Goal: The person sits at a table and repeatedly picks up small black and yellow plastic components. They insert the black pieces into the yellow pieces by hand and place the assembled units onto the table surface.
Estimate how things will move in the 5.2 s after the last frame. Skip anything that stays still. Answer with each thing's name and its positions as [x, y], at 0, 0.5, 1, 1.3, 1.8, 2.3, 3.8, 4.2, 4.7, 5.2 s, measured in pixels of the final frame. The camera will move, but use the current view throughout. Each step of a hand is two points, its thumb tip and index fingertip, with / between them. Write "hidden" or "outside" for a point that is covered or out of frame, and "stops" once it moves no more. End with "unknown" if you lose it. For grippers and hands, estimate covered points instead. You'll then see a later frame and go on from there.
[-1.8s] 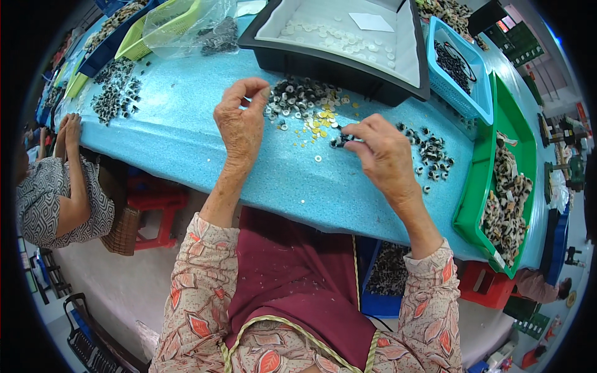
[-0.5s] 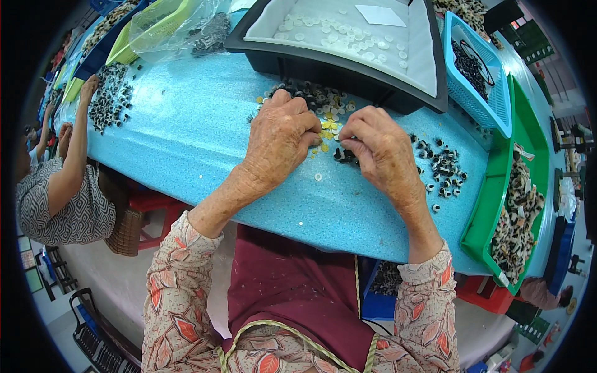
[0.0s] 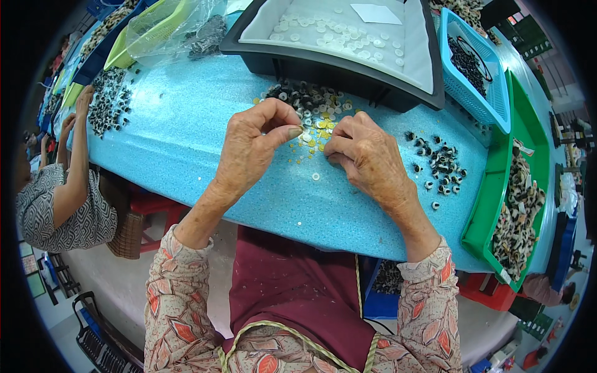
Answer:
small yellow disc: [303, 128] [319, 130] [324, 128] [328, 129] [329, 135] [327, 132] [327, 125] [326, 128] [324, 132] [326, 126]
left hand: [297, 133]/[294, 129] [311, 129]/[312, 127] [323, 135]/[323, 126] [319, 131]/[319, 124] [324, 134]/[324, 131] [323, 123]/[325, 133] [323, 129]/[320, 127] [311, 117]/[316, 120] [319, 122]/[324, 122] [319, 129]/[323, 130]
right hand: [337, 156]/[334, 152] [332, 135]/[327, 127] [329, 136]/[332, 139] [331, 137]/[335, 138] [332, 139]/[338, 138] [332, 137]/[336, 138] [331, 131]/[329, 135] [339, 128]/[336, 115] [333, 134]/[333, 125] [332, 138]/[331, 124]

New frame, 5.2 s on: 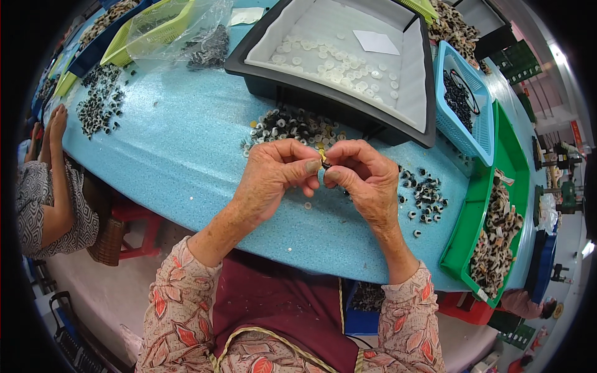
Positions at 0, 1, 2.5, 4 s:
black plastic pin: [326, 165] [330, 168] [341, 155] hidden
left hand: [316, 160]/[318, 160] [261, 161]/[262, 154] [304, 138]/[299, 121] [295, 130]/[291, 129]
right hand: [328, 169]/[328, 156] [335, 171]/[334, 163] [345, 159]/[340, 148] [371, 180]/[371, 172]

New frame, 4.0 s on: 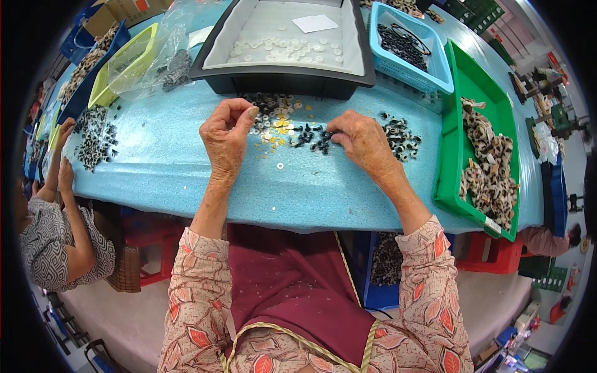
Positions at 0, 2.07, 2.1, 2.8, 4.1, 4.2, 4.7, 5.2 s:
black plastic pin: hidden [289, 123] [289, 123] [295, 125] [302, 124] [299, 127] [294, 129] hidden
small yellow disc: hidden [287, 121] [287, 121] hidden [299, 124] [298, 126] [292, 128] hidden
left hand: [255, 109]/[252, 109] [276, 119]/[284, 123] [276, 118]/[284, 122] [283, 124]/[279, 118] [280, 129]/[284, 124] [278, 127]/[283, 123] [281, 125]/[283, 121] [270, 115]/[271, 101]
right hand: [337, 136]/[335, 129] [293, 127]/[292, 120] [293, 127]/[292, 119] [300, 124]/[298, 117] [304, 122]/[303, 114] [302, 126]/[300, 117] [296, 129]/[294, 119] [292, 125]/[285, 112]

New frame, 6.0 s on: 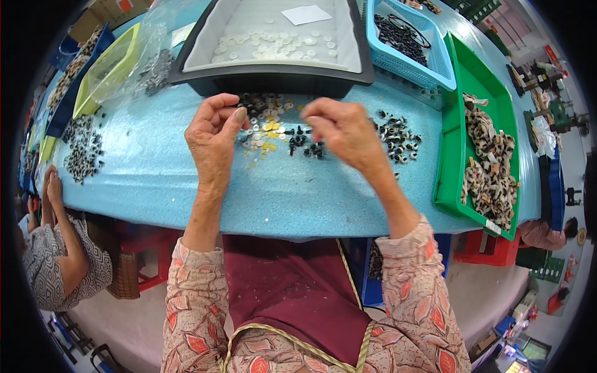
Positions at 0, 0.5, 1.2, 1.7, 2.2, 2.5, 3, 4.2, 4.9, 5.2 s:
small yellow disc: hidden hidden hidden hidden [264, 130] [272, 131] [275, 128] hidden [279, 131] [276, 132]
left hand: [244, 110]/[237, 98] [223, 104]/[219, 102] [240, 142]/[239, 134] [254, 141]/[256, 132] [255, 131]/[253, 131] [266, 132]/[263, 132] [269, 131]/[266, 126] [277, 140]/[269, 133] [278, 139]/[270, 133] [275, 134]/[268, 127]
right hand: [312, 119]/[307, 120] [325, 156]/[327, 147] [291, 132]/[297, 130] [287, 122]/[284, 113] [286, 121]/[281, 118] [279, 133]/[280, 133] [279, 131]/[282, 131] [279, 132]/[280, 142] [283, 129]/[284, 137] [281, 128]/[281, 136]

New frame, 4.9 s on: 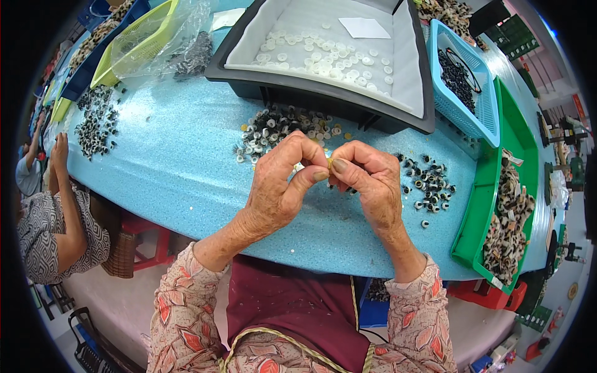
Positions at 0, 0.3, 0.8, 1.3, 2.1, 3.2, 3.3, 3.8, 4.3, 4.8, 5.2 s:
left hand: [327, 171]/[318, 162] [325, 166]/[320, 158] [322, 167]/[314, 163] [321, 164]/[319, 156] [316, 158]/[311, 151] [316, 160]/[313, 154] [315, 160]/[313, 153] [318, 161]/[317, 155] [319, 160]/[316, 155] [314, 155]/[314, 157] [310, 145]/[310, 140]
right hand: [335, 162]/[333, 170] [334, 162]/[330, 168] [337, 159]/[335, 166] [329, 164]/[329, 163] [329, 161]/[332, 162] stops

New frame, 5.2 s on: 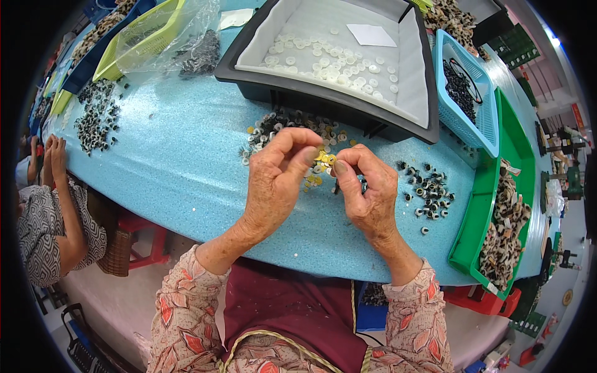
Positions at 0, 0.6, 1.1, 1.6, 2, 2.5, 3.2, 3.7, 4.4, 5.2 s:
black plastic pin: hidden [328, 162] [328, 174] [347, 168] [353, 154] [349, 158] [327, 173] [367, 152] hidden hidden
small yellow disc: [331, 160] [324, 154] [333, 153] [342, 152] [349, 151] [339, 159] [325, 171] hidden hidden hidden
black and white plastic eye cap: hidden hidden hidden hidden hidden [276, 161] [321, 168] [365, 151] hidden hidden
left hand: [317, 150]/[316, 145] [320, 152]/[320, 155] [323, 169]/[321, 166] [280, 124]/[275, 119] [251, 138]/[244, 137] [272, 166]/[275, 156] [319, 164]/[316, 160] [299, 142]/[307, 119] [291, 131]/[297, 119] [294, 135]/[292, 132]
right hand: [335, 164]/[339, 164] [332, 166]/[331, 149] [330, 176]/[322, 158] [347, 168]/[344, 160] [354, 156]/[351, 148] [351, 156]/[347, 150] [333, 174]/[329, 160] [365, 156]/[358, 146] [397, 160]/[390, 156] [376, 178]/[376, 174]

